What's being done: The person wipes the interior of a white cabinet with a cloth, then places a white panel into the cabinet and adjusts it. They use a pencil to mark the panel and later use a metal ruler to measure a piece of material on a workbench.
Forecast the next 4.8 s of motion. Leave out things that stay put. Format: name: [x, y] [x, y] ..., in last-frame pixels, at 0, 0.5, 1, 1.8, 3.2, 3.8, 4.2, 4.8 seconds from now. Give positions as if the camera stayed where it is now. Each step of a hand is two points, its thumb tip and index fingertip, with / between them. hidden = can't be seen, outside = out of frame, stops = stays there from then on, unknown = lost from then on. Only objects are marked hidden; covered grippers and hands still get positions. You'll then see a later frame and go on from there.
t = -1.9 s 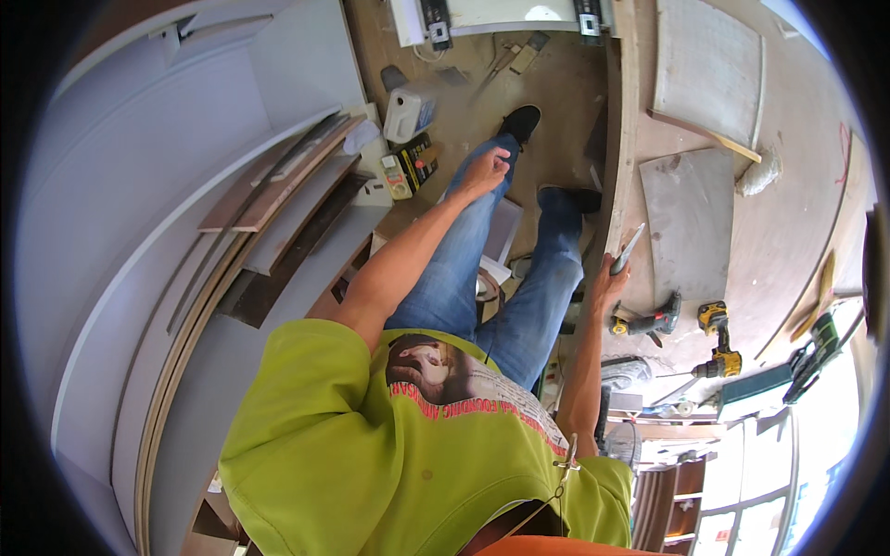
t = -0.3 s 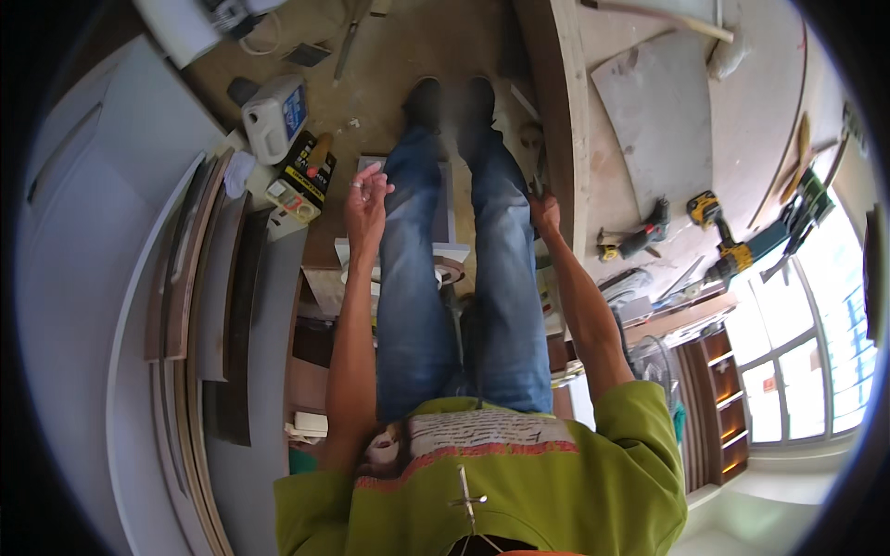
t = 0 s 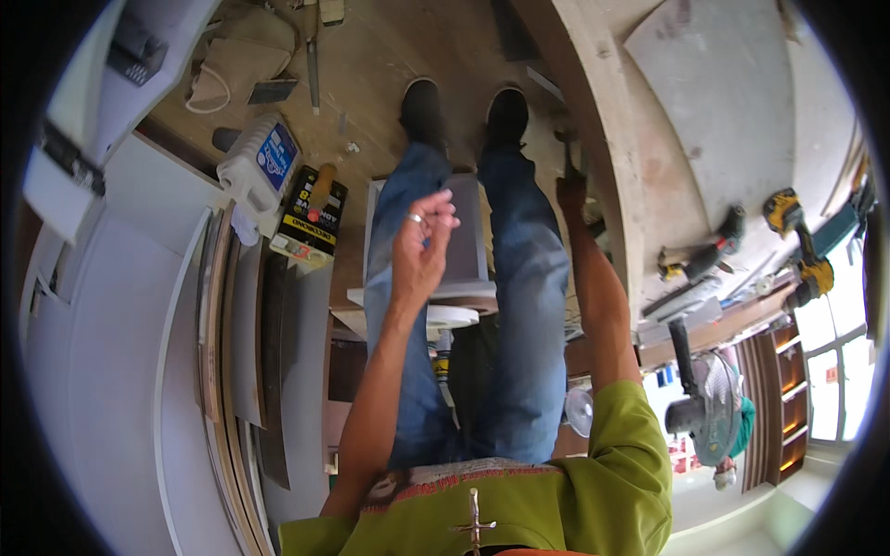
grey utility knife: [569, 157] hidden hidden [583, 424] [645, 311] [676, 190] [690, 131] [700, 157]
long metal ruler: hidden hidden [455, 136] [621, 352] [847, 185] hidden hidden [823, 82]
grey laminate sheet: [723, 104] [723, 104] [723, 104] [723, 104] [723, 104] [723, 104] [749, 68] [746, 54]
strip of cream masking tape: hidden hidden hidden [640, 323] [628, 250] [638, 289] stops
left hand: [443, 217]/[442, 198] [458, 209]/[455, 187] [448, 222]/[449, 208] [575, 328]/[581, 287] [819, 219]/[803, 188] [849, 167]/[827, 135] unknown
right hand: [554, 178]/[566, 169] [556, 171]/[566, 161] [526, 189]/[536, 171] [602, 360]/[633, 353] [634, 321]/[641, 316] [667, 183]/[668, 179] [689, 117]/[684, 118] [704, 156]/[696, 142]

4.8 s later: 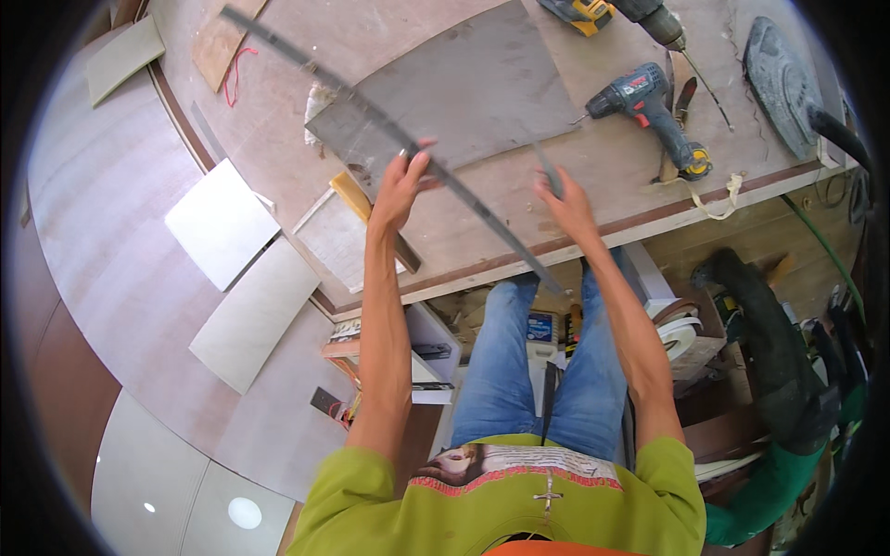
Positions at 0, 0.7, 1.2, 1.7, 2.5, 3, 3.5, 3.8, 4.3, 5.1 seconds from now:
grey utility knife: [549, 172] [525, 199] [514, 180] [523, 180] [542, 191] [544, 190] [543, 186] [547, 188] stops
long metal ruler: [396, 135] [448, 47] [452, 56] [467, 66] [466, 58] [472, 56] [477, 67] [480, 75] stops
left hand: [425, 151]/[433, 139] [456, 49]/[456, 41] [435, 20]/[421, 14] [436, 9]/[430, 3] [437, 11]/[424, 6] [442, 9]/[429, 3] [473, 43]/[446, 5] [485, 80]/[453, 14] stops
right hand: [538, 186]/[540, 172] [523, 216]/[532, 201] [517, 193]/[521, 177] [518, 191]/[530, 179] [530, 197]/[539, 202] stops

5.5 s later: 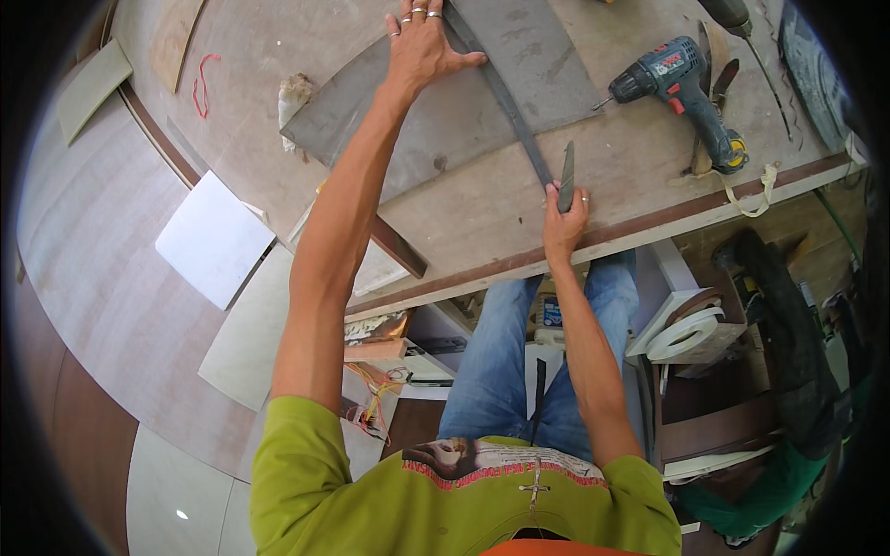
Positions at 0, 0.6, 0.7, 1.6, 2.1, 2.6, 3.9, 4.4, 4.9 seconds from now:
grey utility knife: [567, 178] [565, 175] [564, 174] [540, 58] [533, 116] [535, 116] [509, 41] [488, 23] [495, 18]
long metal ruler: [476, 53] [488, 69] [488, 69] [499, 76] [492, 63] [494, 67] [499, 73] [501, 73] [506, 81]
left hand: [481, 59]/outside [500, 96]/[458, 15] [502, 97]/[458, 16] [504, 94]/[459, 16] [510, 98]/[456, 17] [509, 100]/[457, 17] stops
right hand: [551, 186]/[560, 192] [550, 185]/[560, 189] [550, 185]/[560, 188] [522, 70]/[541, 58] [529, 134]/[542, 120] [532, 133]/[544, 120] [509, 54]/[522, 48] [496, 39]/[510, 33] [499, 31]/[517, 28]

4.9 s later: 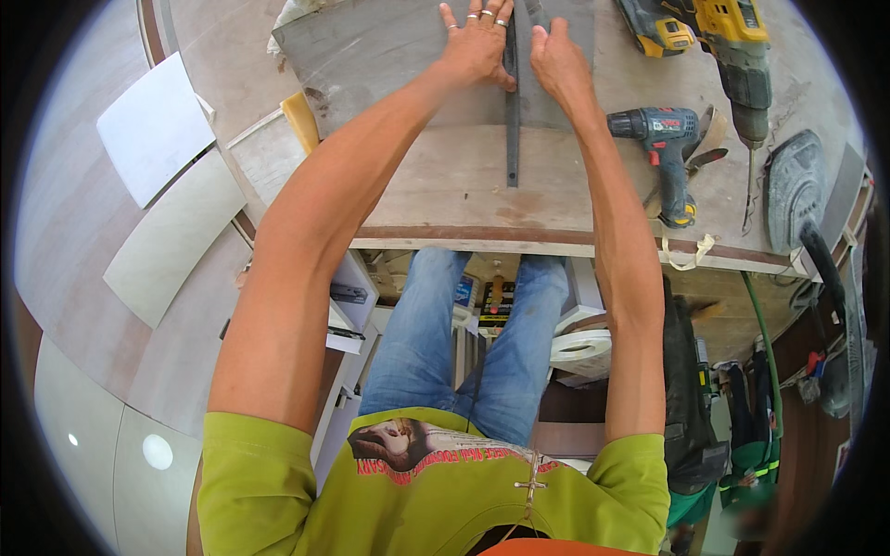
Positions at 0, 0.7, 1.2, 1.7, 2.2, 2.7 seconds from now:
grey utility knife: [537, 14] [522, 86] [522, 165] [532, 11] [520, 11] [524, 132]
left hand: [511, 86]/outside [508, 86]/outside [507, 88]/outside [509, 81]/outside [508, 56]/outside [506, 85]/outside
right hand: [534, 26]/[549, 31] [516, 109]/[533, 108] [517, 190]/[531, 182] [528, 34]/[543, 36] [515, 35]/[534, 35] [517, 152]/[532, 147]

